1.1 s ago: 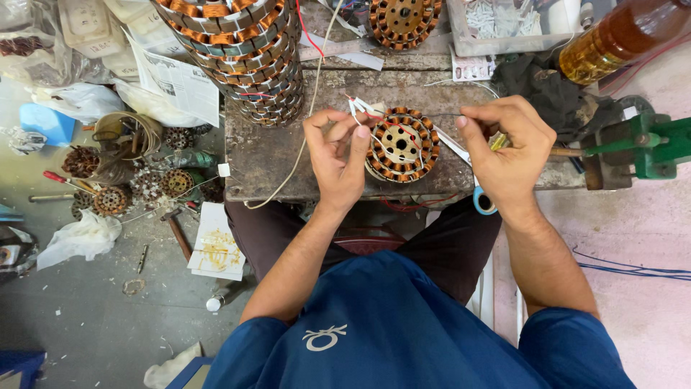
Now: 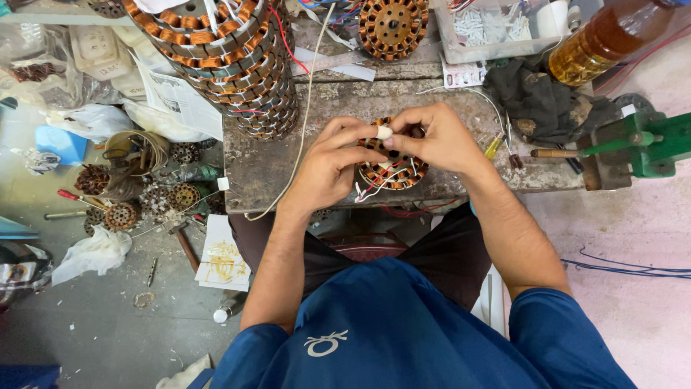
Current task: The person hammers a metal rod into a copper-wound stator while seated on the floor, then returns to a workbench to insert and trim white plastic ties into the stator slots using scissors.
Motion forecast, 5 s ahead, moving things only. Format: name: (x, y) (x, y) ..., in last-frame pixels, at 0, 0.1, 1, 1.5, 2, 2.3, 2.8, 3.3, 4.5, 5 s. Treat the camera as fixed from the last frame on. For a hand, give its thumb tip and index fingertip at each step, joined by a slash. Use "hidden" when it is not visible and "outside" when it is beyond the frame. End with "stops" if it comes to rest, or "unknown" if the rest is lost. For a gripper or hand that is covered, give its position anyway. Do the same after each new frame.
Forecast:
small off-white abrasive scrap: (384, 133) (379, 135) (350, 173) hidden hidden hidden hidden hidden hidden hidden
red and white sleeved stator lead wires: (369, 191) (365, 194) (350, 123) (344, 129) (343, 138) (343, 138) (338, 151) (334, 164) (338, 168) (340, 165)
left hand: (360, 162)/(383, 155) (366, 163)/(378, 153) (346, 174)/(329, 116) (360, 167)/(347, 132) (389, 170)/(393, 159) (390, 171)/(395, 162) (383, 155)/(385, 145) (403, 180)/(408, 170) (409, 187)/(409, 177) (413, 187)/(408, 180)
right hand: (389, 144)/(388, 139) (388, 144)/(387, 139) (421, 160)/(395, 146) (389, 174)/(394, 170) (396, 168)/(401, 164) (404, 168)/(411, 170) (408, 230)/(386, 214) (435, 192)/(423, 176) (419, 177)/(423, 171) (426, 180)/(430, 178)

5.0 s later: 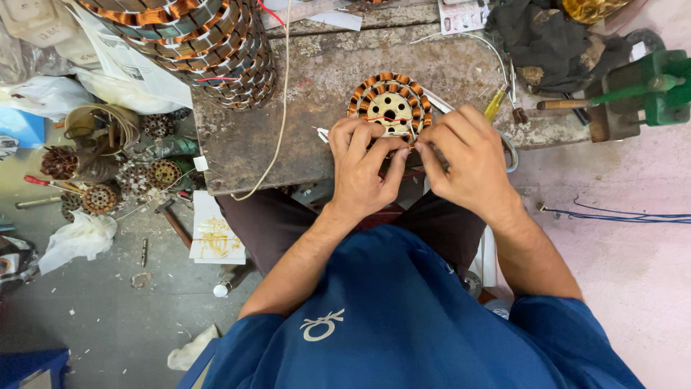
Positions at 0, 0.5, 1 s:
right hand: (420, 144)/(424, 141) (437, 166)/(413, 148) (430, 156)/(415, 149)

